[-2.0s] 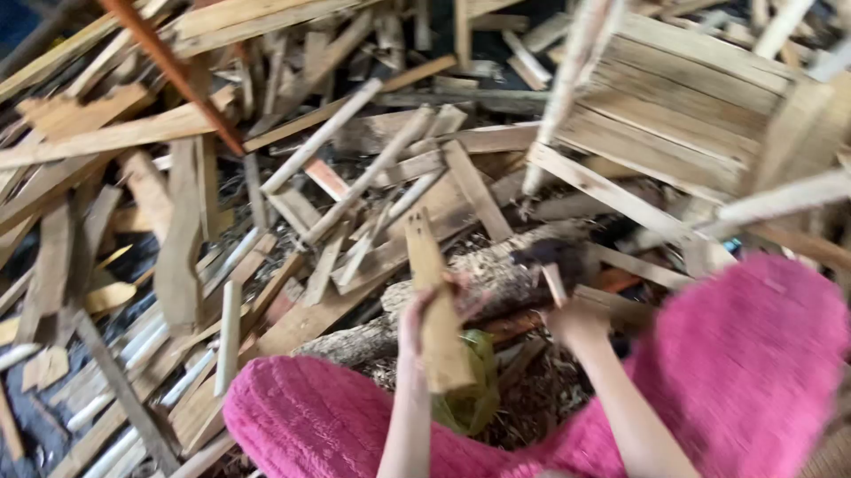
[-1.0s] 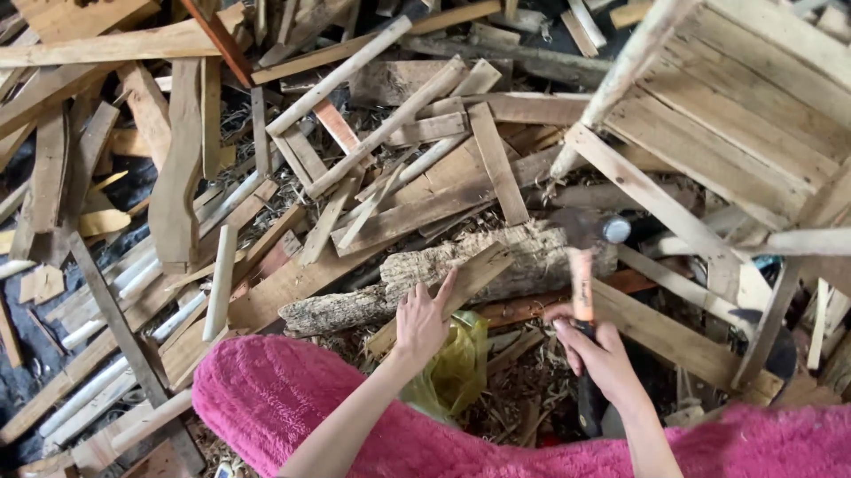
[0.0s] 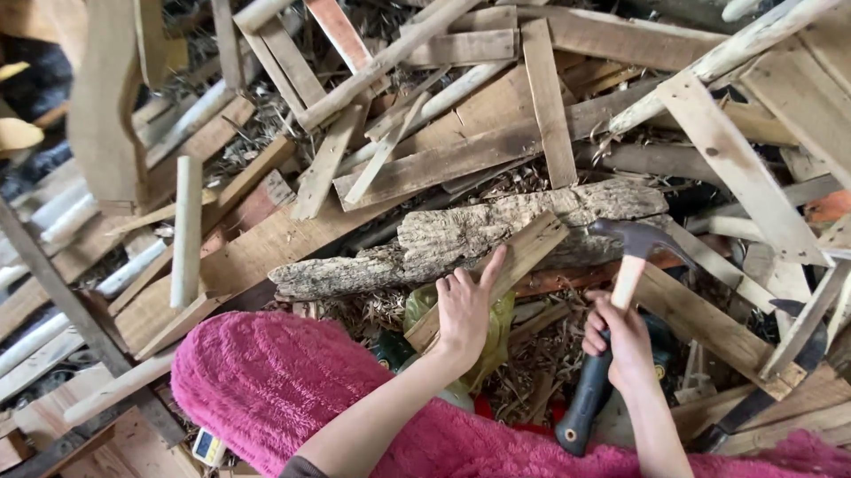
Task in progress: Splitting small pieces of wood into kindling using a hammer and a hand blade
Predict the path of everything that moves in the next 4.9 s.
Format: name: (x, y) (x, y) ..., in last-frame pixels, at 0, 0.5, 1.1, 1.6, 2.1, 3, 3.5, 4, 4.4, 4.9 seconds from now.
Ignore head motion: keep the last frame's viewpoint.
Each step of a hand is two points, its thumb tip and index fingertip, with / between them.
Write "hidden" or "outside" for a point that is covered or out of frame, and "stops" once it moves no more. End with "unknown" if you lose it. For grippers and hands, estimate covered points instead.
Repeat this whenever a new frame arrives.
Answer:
short flat wooden plank: (489, 280) (491, 286) (508, 282) (511, 271) (627, 337) (590, 296) (509, 282) (422, 211) (513, 283) (506, 287)
claw hammer with black grip: (616, 316) (621, 321) (620, 326) (620, 329) (623, 330) (695, 410) (644, 413) (608, 423) (597, 415) (598, 413)
left hand: (458, 299)/(501, 246) (465, 307)/(505, 252) (498, 282)/(506, 267) (492, 282)/(521, 241) (550, 380)/(565, 373) (550, 333)/(572, 311) (484, 270)/(473, 264) (427, 232)/(401, 220) (485, 344)/(485, 318) (491, 346)/(492, 312)
right hand: (601, 300)/(585, 296) (611, 304)/(605, 301) (609, 303)/(607, 304) (608, 304)/(607, 305) (612, 296)/(613, 300) (680, 375)/(648, 378) (645, 389)/(603, 399) (611, 415)/(590, 443) (594, 399)/(572, 427) (596, 394)/(571, 421)

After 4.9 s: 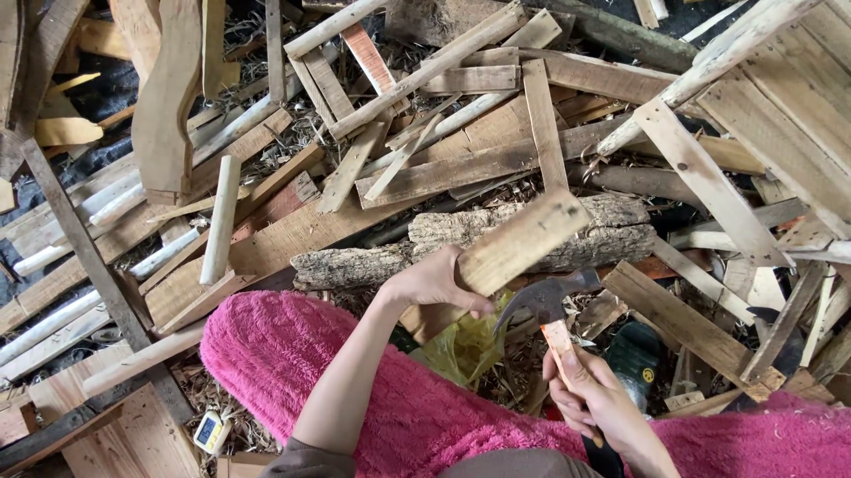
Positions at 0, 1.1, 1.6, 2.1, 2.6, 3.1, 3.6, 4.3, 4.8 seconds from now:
short flat wooden plank: (495, 262) (545, 312) (523, 271) (448, 255) (437, 237) (433, 220) (431, 220) (436, 218) (477, 237)
claw hammer with black grip: (569, 369) (719, 434) (716, 432) (681, 381) (603, 324) (570, 292) (550, 303) (559, 304) (618, 297)
left hand: (481, 310)/(482, 285) (524, 348)/(530, 338) (498, 288)/(527, 231) (444, 262)/(458, 213) (443, 244)/(434, 232) (452, 226)/(437, 227) (450, 223)/(434, 228) (451, 217)/(439, 214) (478, 231)/(489, 209)
right hand: (567, 351)/(546, 379) (754, 432)/(669, 430) (744, 423)/(670, 426) (684, 353)/(640, 346) (576, 303)/(576, 310) (559, 283)/(563, 267) (538, 283)/(519, 251) (542, 288)/(531, 253) (594, 276)/(603, 258)

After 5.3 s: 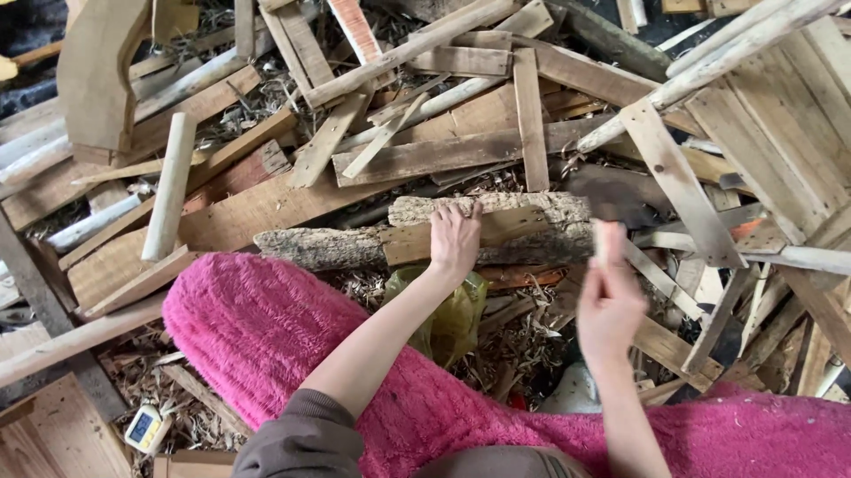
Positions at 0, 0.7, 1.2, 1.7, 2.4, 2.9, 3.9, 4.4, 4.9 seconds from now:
short flat wooden plank: (465, 235) (461, 242) (517, 259) (551, 310) (562, 342) (585, 338) (577, 327) (580, 322) (493, 245)
claw hammer with black grip: (609, 272) (576, 282) (568, 317) (545, 311) (600, 312) stops
left hand: (467, 221)/(474, 207) (458, 240)/(483, 208) (484, 286)/(519, 227) (510, 341)/(554, 270) (552, 383)/(555, 388) (559, 391)/(564, 386) (548, 372)/(550, 364) (531, 356)/(562, 328) (519, 253)/(522, 274)
right hand: (594, 269)/(594, 245) (560, 268)/(568, 233) (568, 274)/(565, 261) (551, 281)/(568, 260) (646, 325)/(703, 326) (684, 318)/(711, 318) (669, 294)/(690, 300) (668, 304)/(670, 304) (535, 304)/(530, 315)

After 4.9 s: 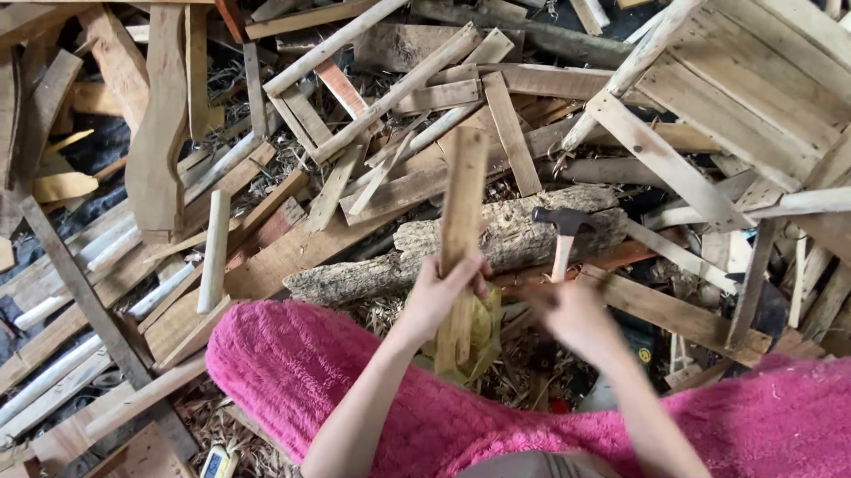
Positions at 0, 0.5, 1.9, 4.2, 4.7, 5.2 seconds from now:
short flat wooden plank: (460, 250) (467, 271) (476, 216) (461, 217) (467, 215) (472, 204)
curved dark billhook blade: (802, 327) (802, 327) (802, 327) hidden (771, 247) (541, 218)
left hand: (484, 252)/(494, 271) (443, 236)/(476, 243) (466, 227)/(462, 217) (457, 193)/(444, 178) (436, 204)/(437, 180) (456, 206)/(443, 185)
right hand: (528, 300)/(530, 311) (483, 319)/(501, 341) (547, 285)/(566, 257) unknown

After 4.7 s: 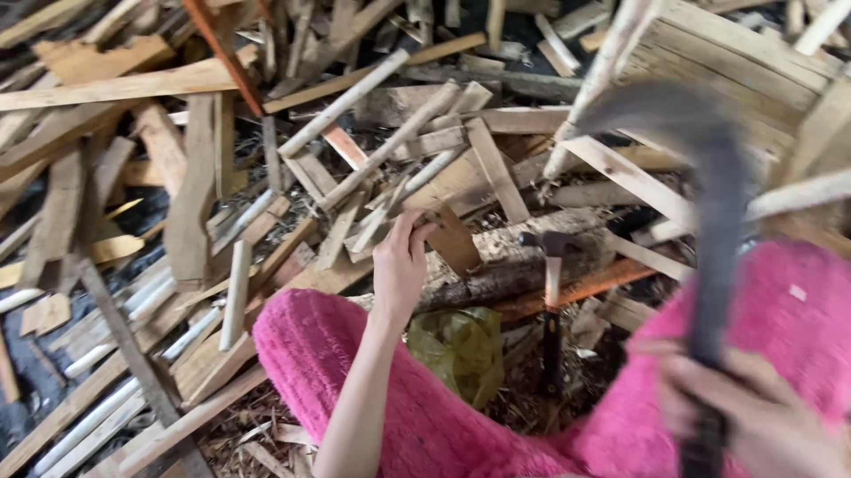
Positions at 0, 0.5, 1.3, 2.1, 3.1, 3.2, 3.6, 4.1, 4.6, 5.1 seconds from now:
short flat wooden plank: (449, 239) (457, 230) (447, 233) (432, 229) (435, 241) (437, 241) (445, 251) (451, 248) (445, 248) (439, 250)
curved dark billhook blade: (715, 252) (505, 246) hidden (531, 306) (533, 309) (530, 304) (516, 291) (484, 252) (494, 258) (473, 272)
left hand: (422, 230)/(421, 209) (442, 232)/(431, 214) (430, 238)/(414, 215) (405, 224)/(400, 216) (419, 240)/(414, 225) (421, 238)/(412, 221) (429, 244)/(413, 224) (430, 251)/(420, 238) (427, 256)/(415, 249) (424, 251)/(411, 252)
right hand: (686, 372)/(639, 350) (526, 296)/(518, 276) (510, 317)/(508, 310) (521, 314)/(510, 319) (516, 316)/(502, 307) (518, 314)/(503, 305) (517, 302)/(504, 306) (507, 304)/(503, 283) (511, 311)/(501, 303) (506, 333)/(509, 311)

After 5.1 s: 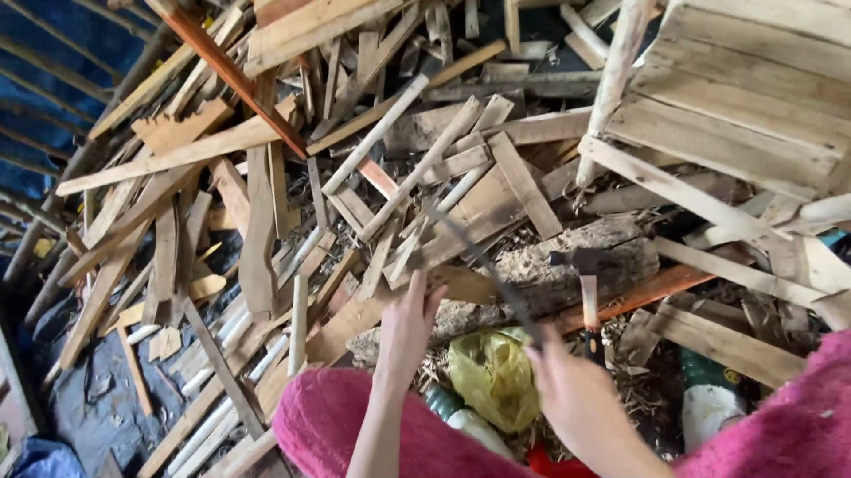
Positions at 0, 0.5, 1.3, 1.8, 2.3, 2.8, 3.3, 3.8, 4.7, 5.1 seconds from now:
curved dark billhook blade: (508, 295) (511, 289) (512, 300) (520, 289) (527, 287) (518, 283) (511, 282) (507, 275) (523, 309) (503, 252)
left hand: (442, 287)/(431, 289) (441, 283)/(428, 277) (442, 282)/(428, 283) (442, 283)/(427, 278) (434, 288)/(422, 281) (442, 283)/(432, 287) (437, 286)/(425, 291) (439, 285)/(426, 276) (444, 275)/(428, 274) (435, 267)/(422, 250)
right hand: (535, 362)/(539, 338) (533, 352)/(537, 327) (531, 354)/(544, 338) (538, 349)/(544, 326) (541, 337)/(553, 320) (540, 358)/(532, 334) (543, 364)/(542, 337) (533, 344)/(538, 322) (531, 335)/(533, 316) (514, 296)/(522, 272)

